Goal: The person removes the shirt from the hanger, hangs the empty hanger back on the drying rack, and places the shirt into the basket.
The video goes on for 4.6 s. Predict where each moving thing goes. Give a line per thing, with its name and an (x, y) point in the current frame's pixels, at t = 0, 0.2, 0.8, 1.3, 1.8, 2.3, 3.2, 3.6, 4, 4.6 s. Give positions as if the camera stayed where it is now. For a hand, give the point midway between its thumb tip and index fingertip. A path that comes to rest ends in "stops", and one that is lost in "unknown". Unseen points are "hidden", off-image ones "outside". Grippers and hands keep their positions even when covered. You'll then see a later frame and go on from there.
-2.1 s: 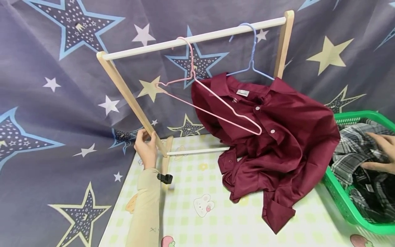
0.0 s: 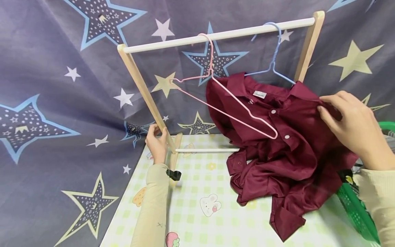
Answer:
maroon button-up shirt: (286, 145) (287, 145) (287, 140) (293, 144) (286, 158) (284, 168) (281, 169) (279, 171) (278, 172) (276, 172)
blue wire hanger: (272, 75) (272, 74) (280, 65) (290, 70) (280, 98) (272, 116) (263, 132) (260, 137) (258, 143) (255, 147)
left hand: (160, 126) (160, 126) (159, 126) (159, 126) (159, 126) (159, 126) (160, 130) (180, 135) (215, 138) (221, 150)
right hand: (313, 105) (315, 102) (327, 92) (338, 101) (327, 124) (313, 140) (303, 156) (299, 164) (296, 170) (292, 172)

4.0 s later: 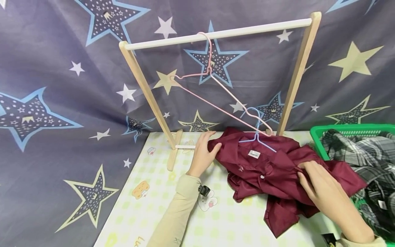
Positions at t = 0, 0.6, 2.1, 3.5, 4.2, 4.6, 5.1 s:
maroon button-up shirt: (275, 174) (273, 173) (270, 174) (266, 176) (266, 174) stops
blue wire hanger: (256, 143) (252, 148) (244, 149) (240, 154) (234, 154) (230, 153) (225, 150)
left hand: (213, 137) (219, 149) (231, 146) (237, 146) (227, 143) (221, 140) (216, 137)
right hand: (291, 172) (287, 173) (277, 174) (252, 166) (265, 176) (268, 180) (273, 179)

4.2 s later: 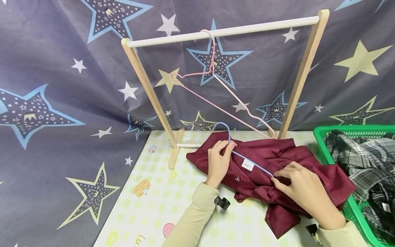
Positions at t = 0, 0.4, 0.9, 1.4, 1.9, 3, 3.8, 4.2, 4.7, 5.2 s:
blue wire hanger: (236, 154) (232, 153) (227, 150) (228, 151) (228, 152) (241, 157) (254, 155) (260, 155) (264, 154) (270, 148)
left hand: (230, 142) (223, 140) (218, 136) (217, 136) (219, 138) (217, 149) (210, 150) (207, 149) (207, 153) (207, 156)
right hand: (267, 177) (270, 180) (275, 179) (274, 177) (261, 172) (281, 165) (301, 162) (310, 162) (319, 164) (323, 162)

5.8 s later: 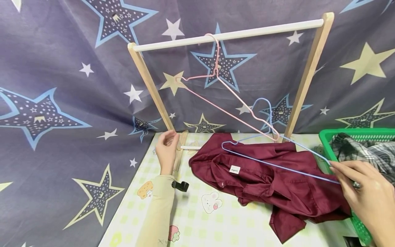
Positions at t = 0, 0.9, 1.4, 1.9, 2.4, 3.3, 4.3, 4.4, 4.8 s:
blue wire hanger: (275, 151) (276, 146) (281, 127) (286, 106) (285, 91) (273, 95) (278, 95) stops
left hand: (173, 132) (165, 123) stops
right hand: (327, 163) (329, 164) (334, 150) (343, 134) (340, 120) (313, 132) (275, 158) (272, 159) (254, 164)

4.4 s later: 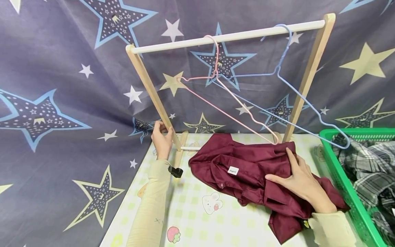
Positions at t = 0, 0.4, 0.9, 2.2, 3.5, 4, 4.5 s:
maroon button-up shirt: (268, 178) (265, 178) (261, 178) (256, 180) (267, 180) (288, 178) (307, 173)
right hand: (272, 160) (255, 164) (248, 170) (243, 180) (255, 168) (279, 160) (305, 155)

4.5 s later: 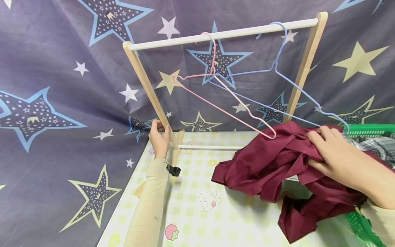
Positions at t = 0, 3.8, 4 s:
maroon button-up shirt: (302, 168) hidden (342, 170)

